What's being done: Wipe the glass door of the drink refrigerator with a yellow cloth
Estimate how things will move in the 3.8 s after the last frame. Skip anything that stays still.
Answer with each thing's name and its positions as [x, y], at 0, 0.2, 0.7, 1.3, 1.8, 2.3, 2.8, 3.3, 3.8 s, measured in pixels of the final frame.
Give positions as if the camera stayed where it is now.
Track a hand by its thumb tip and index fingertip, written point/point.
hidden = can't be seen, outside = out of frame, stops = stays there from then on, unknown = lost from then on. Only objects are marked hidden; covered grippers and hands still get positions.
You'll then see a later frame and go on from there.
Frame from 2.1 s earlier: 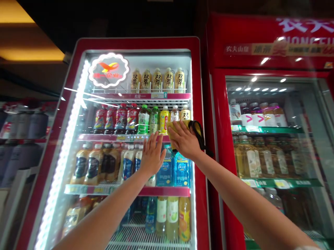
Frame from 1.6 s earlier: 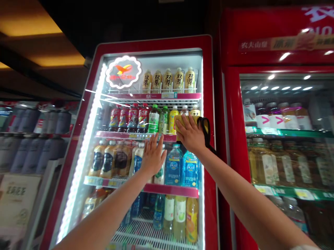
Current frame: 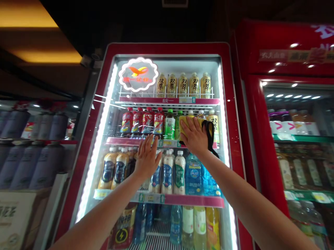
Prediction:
yellow cloth with black trim: [196, 129] [184, 137] [178, 124] [172, 124] [169, 128] [164, 127] [162, 136] [147, 142] [130, 140]
left hand: [161, 151]/[158, 136] [160, 152]/[158, 137] [153, 151]/[152, 136] [139, 151]/[139, 137] [132, 157]/[131, 141] [133, 158]/[130, 142] [130, 161]/[129, 144] [116, 159]/[114, 142] [107, 157]/[106, 141]
right hand: [182, 134]/[181, 122] [173, 145]/[169, 134] [166, 129]/[162, 119] [158, 133]/[156, 120] [155, 132]/[155, 120] [152, 132]/[150, 121] [152, 143]/[148, 135] [139, 151]/[132, 142] [121, 151]/[115, 140]

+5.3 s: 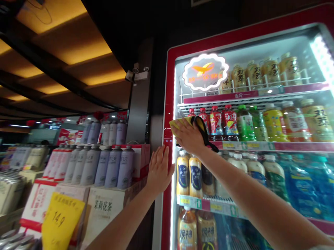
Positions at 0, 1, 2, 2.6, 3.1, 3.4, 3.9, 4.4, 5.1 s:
yellow cloth with black trim: [186, 128] [177, 127] [186, 141] [204, 138] [212, 141] [231, 154] [260, 147] [278, 138] [308, 150]
left hand: [172, 164]/[168, 147] [171, 182]/[168, 164] [173, 163]/[167, 146] [183, 160]/[178, 142] [192, 162]/[188, 144] [197, 164]/[193, 146] [210, 161]/[206, 143] [226, 160]/[224, 141] [242, 164]/[244, 144]
right hand: [177, 137]/[172, 127] [167, 138]/[162, 131] [177, 152]/[172, 140] [192, 147]/[188, 134] [199, 149]/[194, 135] [215, 160]/[211, 144] [237, 152]/[235, 135] [253, 145]/[251, 128] [278, 154]/[275, 135]

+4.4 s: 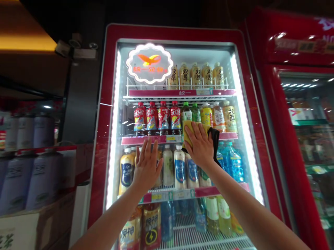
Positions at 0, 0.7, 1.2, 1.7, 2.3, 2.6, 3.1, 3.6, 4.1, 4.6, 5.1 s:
yellow cloth with black trim: [200, 135] [216, 144] [229, 141] [243, 141] [244, 140] [247, 126] [258, 125] [260, 121] [265, 147] [261, 148] [253, 154]
left hand: [161, 158]/[157, 141] [175, 160]/[174, 143] [189, 154]/[190, 138] [202, 149]/[205, 133] [214, 149]/[220, 133] [225, 146]/[230, 129] [234, 146]/[241, 128] [237, 147]/[243, 130] [227, 158]/[235, 141] [218, 159]/[223, 142] [211, 159]/[211, 141]
right hand: [184, 142]/[184, 127] [200, 148]/[199, 133] [213, 146]/[210, 132] [227, 145]/[223, 132] [231, 143]/[227, 129] [236, 135]/[231, 122] [247, 133]/[242, 121] [250, 128]/[247, 116] [254, 154]/[247, 142] [250, 156]/[243, 144] [244, 167]/[235, 154]

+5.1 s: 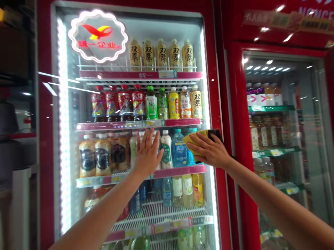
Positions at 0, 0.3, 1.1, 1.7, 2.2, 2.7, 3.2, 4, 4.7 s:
yellow cloth with black trim: [202, 142] [193, 128] [176, 144] [164, 148] [141, 152] [116, 154] [104, 145] [98, 146] [66, 139]
left hand: [162, 148]/[160, 130] [156, 149]/[153, 132] [133, 155]/[127, 138] [121, 161]/[113, 143] [101, 169]/[94, 151] [86, 172]/[80, 153] [69, 174]/[65, 155] [38, 178]/[34, 157] [24, 188]/[19, 166]
right hand: [193, 154]/[186, 142] [178, 134]/[176, 122] [164, 154]/[158, 143] [154, 158]/[145, 146] [131, 163]/[120, 151] [105, 166]/[96, 152] [87, 157]/[81, 141] [85, 158]/[74, 148] [50, 155]/[41, 144]

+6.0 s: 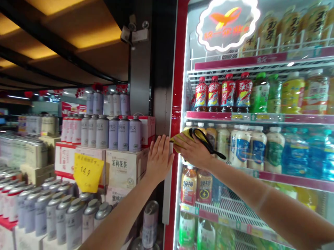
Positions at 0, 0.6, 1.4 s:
yellow cloth with black trim: [188, 139] [210, 128] [203, 134]
left hand: [172, 153]/[169, 137] [178, 149]/[175, 133] [188, 141]/[187, 125]
right hand: [180, 150]/[172, 143] [194, 137]/[191, 123] [192, 143]/[187, 132]

